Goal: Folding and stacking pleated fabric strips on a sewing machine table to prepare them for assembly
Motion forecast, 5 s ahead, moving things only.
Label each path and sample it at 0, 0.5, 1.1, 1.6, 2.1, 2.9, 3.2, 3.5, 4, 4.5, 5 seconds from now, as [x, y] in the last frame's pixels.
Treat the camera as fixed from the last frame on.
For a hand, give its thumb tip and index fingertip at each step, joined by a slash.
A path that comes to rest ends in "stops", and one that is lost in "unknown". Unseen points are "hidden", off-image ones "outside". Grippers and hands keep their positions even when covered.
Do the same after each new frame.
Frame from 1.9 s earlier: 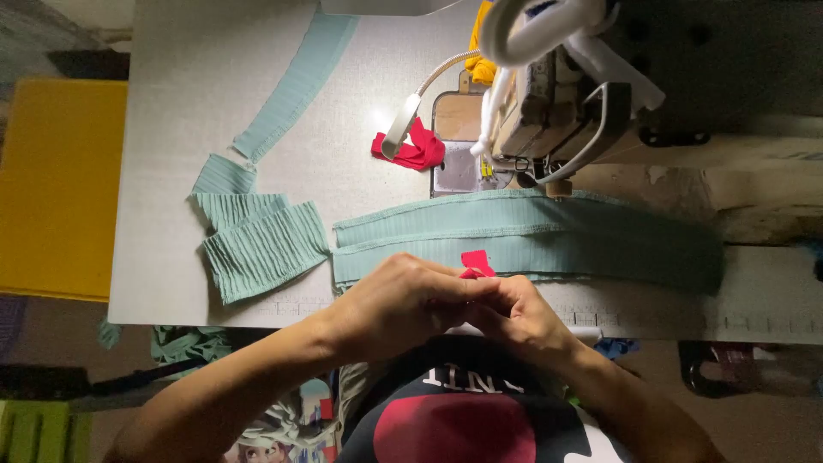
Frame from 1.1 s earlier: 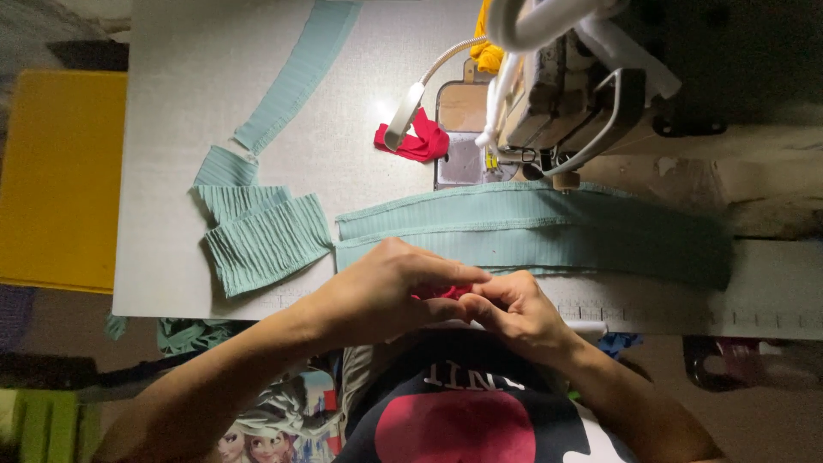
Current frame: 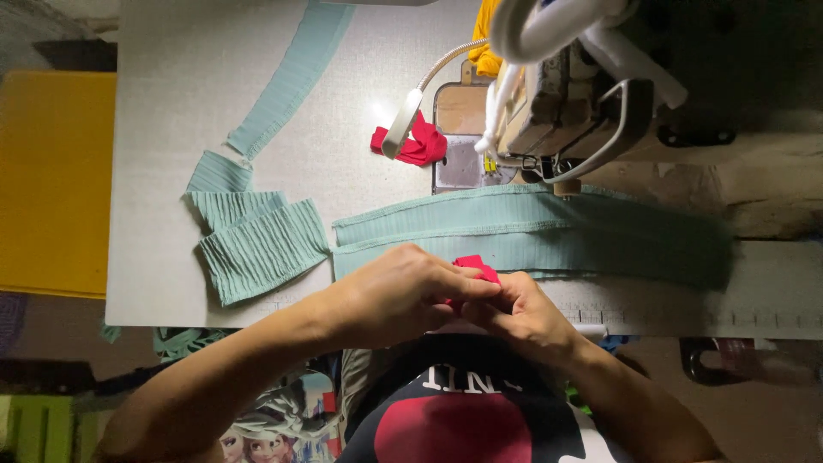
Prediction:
folded red fabric band: [473, 271] [458, 272] [226, 145] [326, 148] [271, 171] stops
knotted red fabric strip: [414, 143] [414, 143] [414, 143] [409, 136] [395, 138] [409, 161] [421, 158] [404, 174] [409, 196] [423, 209] [426, 253]
left hand: [453, 318]/[507, 290] [442, 323]/[501, 281] [335, 140]/[353, 62] [390, 103]/[392, 95] [387, 106]/[385, 102] [404, 116]/[403, 116] [410, 152]/[395, 144] [400, 199]/[371, 172] [404, 211]/[388, 197] [422, 209]/[407, 190] [370, 226]/[402, 248]
right hand: [461, 315]/[460, 321] [457, 306]/[463, 330] [602, 168]/[629, 168] [450, 208]/[436, 198] [402, 130]/[408, 136] [423, 202]/[427, 195] [418, 199]/[433, 199] [410, 207]/[408, 197] [416, 256]/[408, 258] [427, 255]/[406, 256] [428, 197]/[424, 193]

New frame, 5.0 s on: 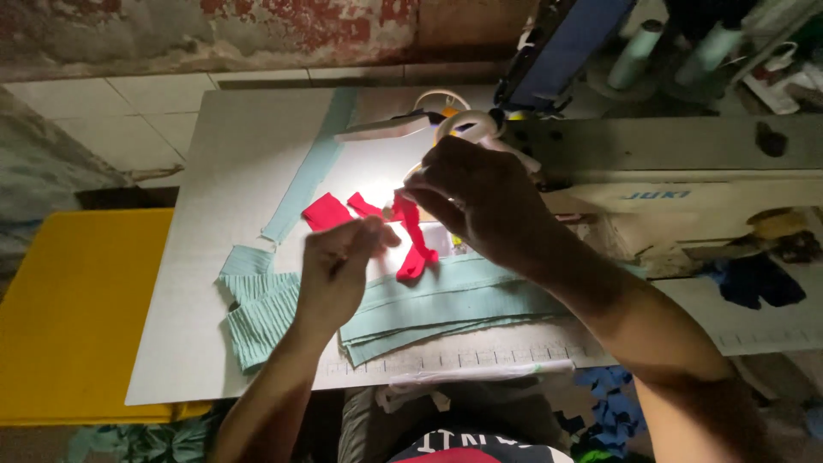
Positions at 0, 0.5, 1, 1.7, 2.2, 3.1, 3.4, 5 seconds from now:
knotted red fabric strip: [411, 238] [439, 211] [534, 298] [481, 317] [468, 340] [490, 343] [503, 336] [429, 383]
left hand: [381, 225]/[398, 239] [428, 236]/[413, 266] [394, 162]/[434, 181] [475, 256]/[472, 260] [442, 284]/[431, 287] [410, 376]/[383, 379] [350, 345]/[358, 343] [340, 321]/[319, 340]
right hand: [410, 192]/[408, 191] [437, 279]/[429, 259] [437, 198]/[451, 187] [475, 257]/[471, 250] [452, 290]/[436, 287] [517, 340]/[556, 340] [679, 346]/[643, 315] [768, 326]/[769, 342]

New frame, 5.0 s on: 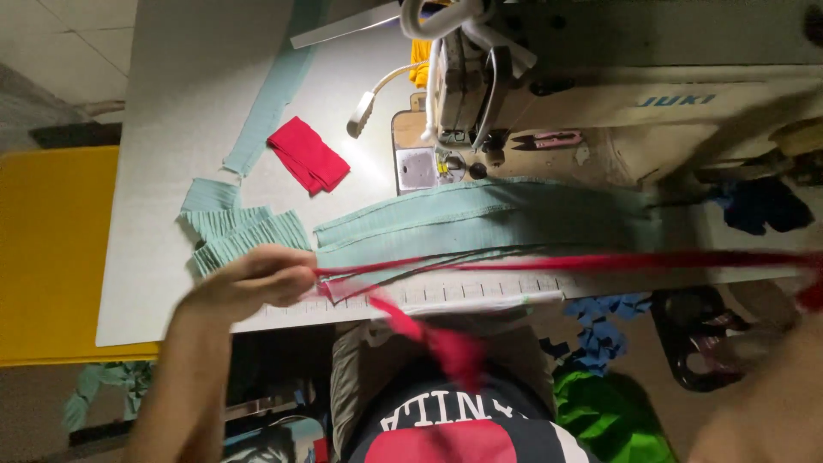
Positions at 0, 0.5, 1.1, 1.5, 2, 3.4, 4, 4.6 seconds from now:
knotted red fabric strip: [418, 328] [425, 284] [391, 310] [398, 289] [391, 239] [408, 209] [398, 214] [373, 135]
long red fabric strip: [630, 261] [610, 257] [577, 251] stops
stack of teal fabric strips: [486, 223] [486, 223] [470, 222] [481, 215] [534, 216] [499, 209] [498, 220] [461, 232]
pleated teal fabric strip: [239, 231] [239, 231] [239, 231] [239, 231] [239, 220] [221, 235] [221, 235] [179, 235]
left hand: [307, 273]/[285, 294] [291, 276]/[298, 285] [366, 326]/[362, 329] [338, 280]/[344, 274] [346, 209]/[343, 205] [385, 180]/[389, 165] [380, 171]/[377, 173] [268, 249]/[241, 218]

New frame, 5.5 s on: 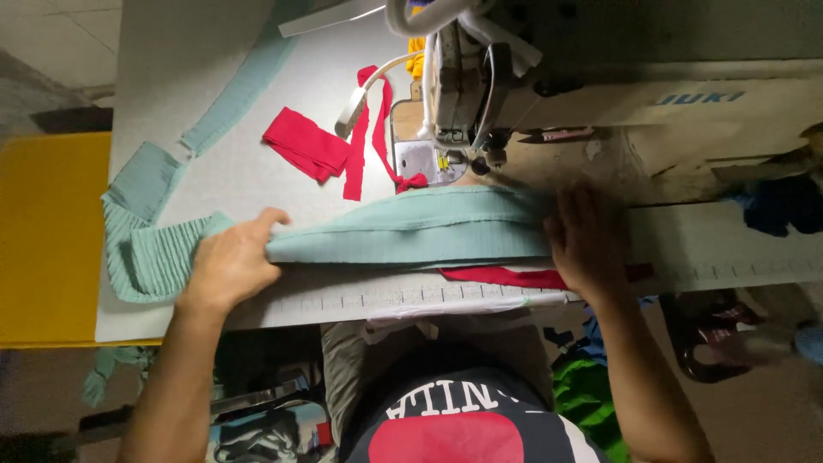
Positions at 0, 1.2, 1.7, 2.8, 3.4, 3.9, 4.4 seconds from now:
stack of teal fabric strips: [457, 229] [433, 237] stops
pleated teal fabric strip: [161, 255] [123, 264] [113, 269] outside [408, 213] [624, 226] [492, 249]
pleated teal fabric strip: [242, 84] [242, 84] [242, 84] [242, 84] [242, 84] [335, 121] [221, 168]
left hand: [275, 279]/[284, 225] [257, 272]/[254, 252] [241, 286]/[241, 272] [186, 285]/[175, 268] [347, 287]/[327, 239] [382, 334]/[388, 313] [155, 314]/[158, 320]
right hand: [545, 220]/[557, 197] [583, 176]/[609, 168] [345, 292]/[330, 256] [178, 284]/[191, 279] [531, 200]/[537, 184] outside [768, 223]/[786, 210]

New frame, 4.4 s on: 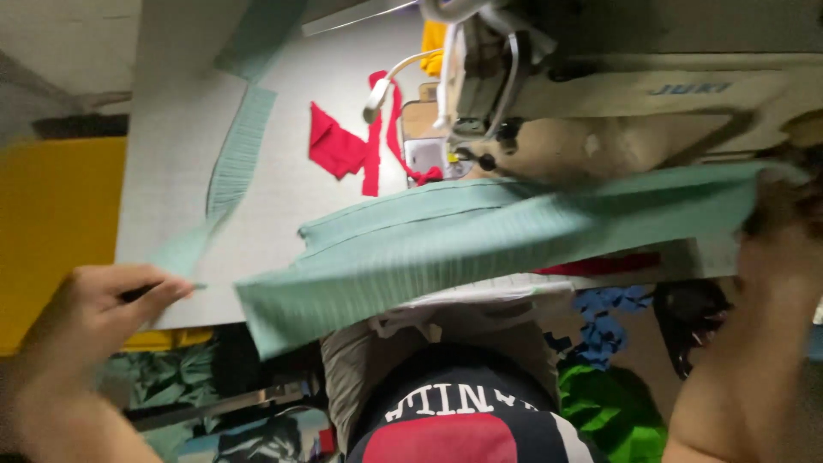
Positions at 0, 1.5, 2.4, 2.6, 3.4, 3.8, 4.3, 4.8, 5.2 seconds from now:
pleated teal fabric strip: [502, 244] [473, 216] [467, 217] [461, 214] [462, 212] [462, 212] [462, 212] [462, 212] hidden
pleated teal fabric strip: [234, 167] [242, 172] [226, 181] [230, 184] [235, 161] [228, 160] [206, 165] [495, 256] [470, 228]
pleated teal fabric strip: [264, 36] [264, 36] [264, 36] [264, 36] [264, 36] [264, 36] [264, 36] [273, 178] [241, 189]
pink thread snips: hidden hidden hidden hidden [345, 237] [308, 229] [277, 231] hidden hidden
left hand: [189, 293]/[189, 301] [308, 240]/[304, 231] [328, 269]/[331, 248] [331, 265]/[332, 248] [267, 240]/[268, 230] [250, 245]/[254, 245] [249, 259]/[251, 243] [240, 319]/[245, 325] [281, 271]/[281, 273]
right hand: [763, 213]/[779, 201] [647, 177]/[650, 182] [625, 221]/[643, 209] [615, 245]/[605, 220] [351, 229]/[342, 228] [307, 241]/[319, 228] [261, 270]/[267, 246] [710, 263]/[725, 243] [642, 205]/[656, 217]

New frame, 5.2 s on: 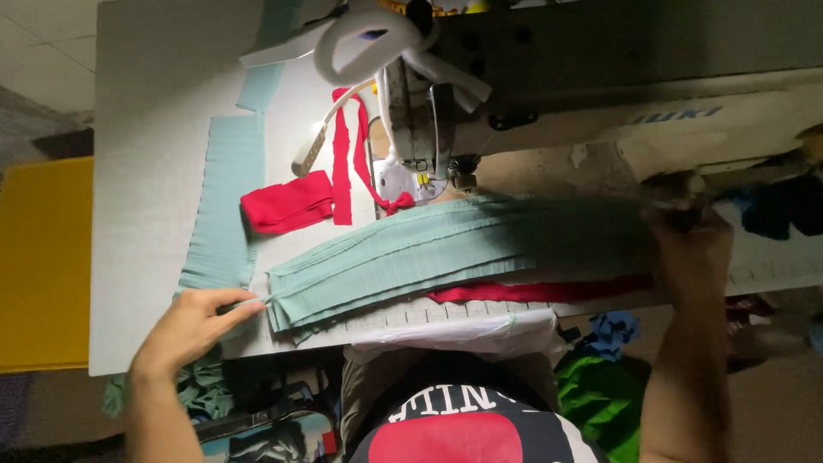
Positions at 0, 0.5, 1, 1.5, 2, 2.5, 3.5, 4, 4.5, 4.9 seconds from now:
pleated teal fabric strip: [463, 244] [468, 248] [399, 268] [399, 268] [399, 268] [399, 268] hidden hidden hidden hidden
pleated teal fabric strip: [226, 206] [230, 211] [234, 207] [232, 201] [222, 207] [399, 239] [440, 239] [444, 256] [440, 250] [440, 250]
pleated teal fabric strip: [266, 64] [266, 64] [266, 64] [266, 64] [266, 64] [283, 151] [196, 165] [199, 172] [202, 176] [196, 179]
pink thread snips: hidden hidden [330, 301] [261, 294] [257, 306] hidden hidden hidden hidden [243, 292]
left hand: [255, 311]/[259, 310] [244, 303]/[246, 298] [232, 308]/[235, 302] [222, 319]/[228, 313] [201, 326]/[206, 323] [236, 355]/[233, 347] [210, 300]/[218, 281] [226, 312]/[240, 303] [228, 298]/[231, 287] [214, 309]/[214, 302]
right hand: [657, 215]/[672, 229] [650, 215]/[667, 240] [336, 314]/[345, 293] [277, 308]/[285, 306] [242, 343]/[229, 294] [510, 249]/[501, 190] [639, 204]/[633, 205] [643, 218]/[636, 220] [543, 257]/[528, 225] [256, 296]/[267, 296]

